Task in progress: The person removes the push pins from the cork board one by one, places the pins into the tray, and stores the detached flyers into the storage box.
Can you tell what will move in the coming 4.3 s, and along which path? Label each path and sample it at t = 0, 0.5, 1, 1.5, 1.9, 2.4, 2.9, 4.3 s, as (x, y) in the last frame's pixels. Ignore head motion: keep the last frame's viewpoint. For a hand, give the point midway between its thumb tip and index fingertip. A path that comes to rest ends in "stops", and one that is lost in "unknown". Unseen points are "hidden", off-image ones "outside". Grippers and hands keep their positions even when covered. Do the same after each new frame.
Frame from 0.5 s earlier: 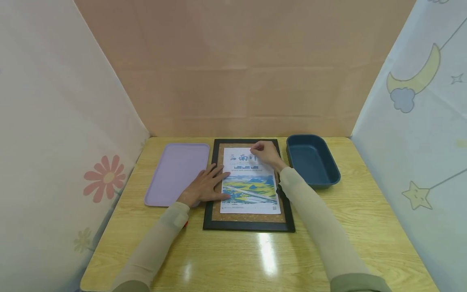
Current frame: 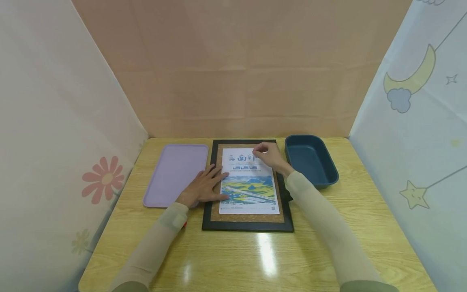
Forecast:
small orange push pin: (253, 151) (258, 154) (271, 152) (284, 150) (292, 148) (299, 147) (300, 148) (296, 158)
right hand: (257, 153) (263, 155) (275, 154) (288, 151) (296, 150) (303, 148) (304, 149) (306, 152)

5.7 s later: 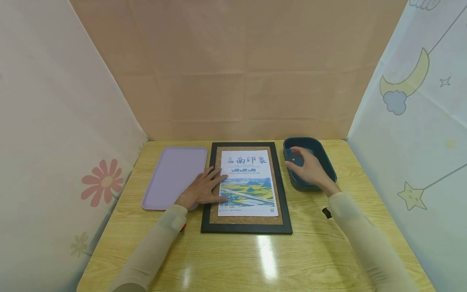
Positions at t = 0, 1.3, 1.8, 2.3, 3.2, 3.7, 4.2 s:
right hand: (293, 156) (269, 173) (269, 175) (270, 175) (271, 174) (273, 172) (271, 176)

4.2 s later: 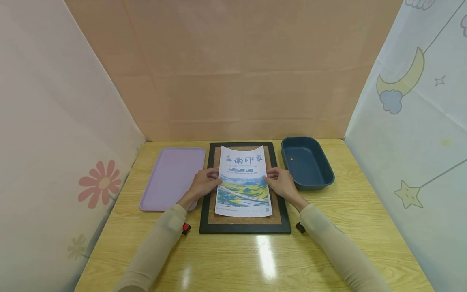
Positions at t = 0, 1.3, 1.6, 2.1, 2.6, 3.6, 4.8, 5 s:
white flyer with landscape picture: (243, 180) (240, 177) (237, 175) (231, 174) (223, 172) (204, 173) (187, 172) (185, 171)
left hand: (223, 176) (219, 176) (215, 175) (209, 174) (201, 171) (181, 171) (164, 170) (162, 170)
right hand: (269, 176) (268, 174) (265, 172) (259, 170) (253, 169) (231, 169) (214, 169) (212, 169)

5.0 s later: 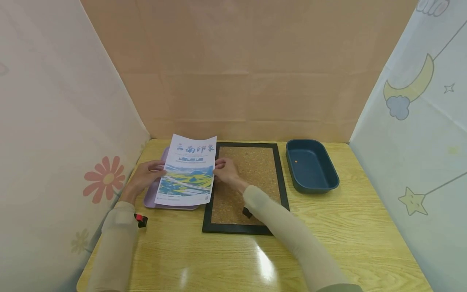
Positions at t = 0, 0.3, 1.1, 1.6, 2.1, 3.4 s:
white flyer with landscape picture: (189, 170) (186, 169) (183, 170) (181, 171) (180, 173) (181, 175)
right hand: (216, 168) (212, 168) (208, 169) stops

